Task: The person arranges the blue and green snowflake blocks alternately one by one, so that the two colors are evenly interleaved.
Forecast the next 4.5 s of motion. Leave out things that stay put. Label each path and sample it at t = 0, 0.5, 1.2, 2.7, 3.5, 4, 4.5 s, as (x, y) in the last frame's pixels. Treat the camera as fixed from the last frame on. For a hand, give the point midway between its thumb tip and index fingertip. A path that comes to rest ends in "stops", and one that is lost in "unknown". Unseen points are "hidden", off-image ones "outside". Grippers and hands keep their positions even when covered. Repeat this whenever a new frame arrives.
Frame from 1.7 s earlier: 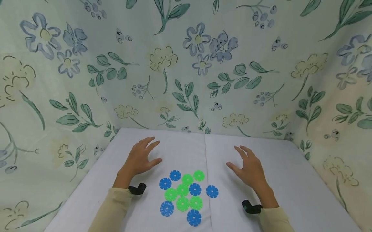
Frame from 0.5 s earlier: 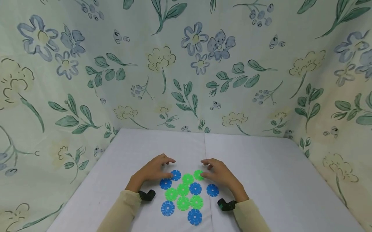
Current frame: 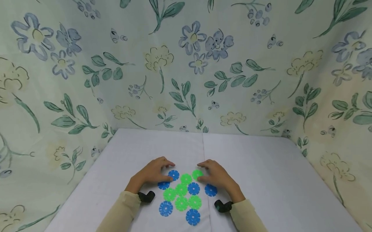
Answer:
blue snowflake block: (173, 175) (173, 175) (174, 175) (173, 174) (160, 160) (144, 151) (137, 150)
left hand: (177, 174) (177, 176) (177, 177) (177, 176) (163, 162) (147, 153) (140, 151)

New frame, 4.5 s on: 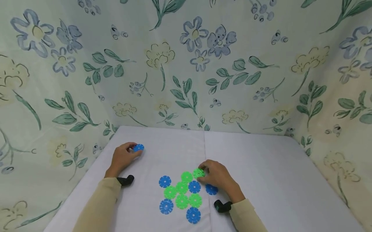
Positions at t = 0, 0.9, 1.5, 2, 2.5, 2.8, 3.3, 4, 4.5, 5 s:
green snowflake block: (199, 173) (199, 173) (198, 173) (198, 173) (199, 173) (200, 173) (199, 168) (175, 144) (158, 147) (152, 150)
right hand: (201, 175) (201, 175) (200, 174) (200, 175) (201, 176) (202, 175) (200, 169) (175, 144) (160, 147) (154, 151)

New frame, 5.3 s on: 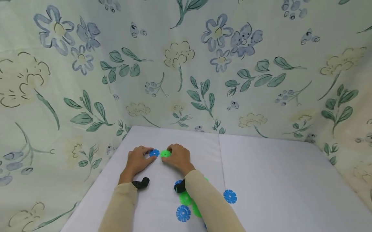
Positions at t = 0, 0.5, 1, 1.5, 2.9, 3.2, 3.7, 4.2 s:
right hand: (167, 155) (169, 154) (168, 156) (168, 156) (205, 150) (212, 158) (221, 171) (229, 189)

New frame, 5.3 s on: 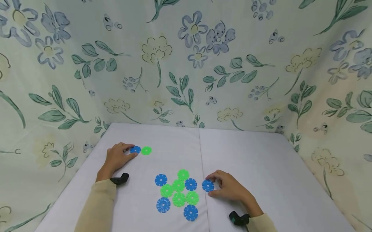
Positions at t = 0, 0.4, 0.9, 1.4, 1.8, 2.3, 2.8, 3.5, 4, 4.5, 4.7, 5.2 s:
blue snowflake block: (208, 186) (209, 185) (208, 186) (209, 186) (209, 186) (208, 183) (200, 173) (187, 163) (178, 154) (171, 148) (165, 147) (157, 150)
right hand: (210, 187) (211, 187) (211, 188) (211, 188) (212, 188) (211, 185) (204, 176) (190, 164) (182, 156) (174, 150) (168, 148) (160, 151)

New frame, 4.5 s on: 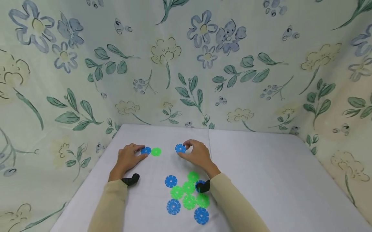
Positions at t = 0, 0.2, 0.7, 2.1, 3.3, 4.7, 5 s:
blue snowflake block: (181, 149) (175, 148) (167, 151) stops
right hand: (183, 151) (178, 150) (169, 152) (169, 154) (186, 152) (197, 176) (197, 177)

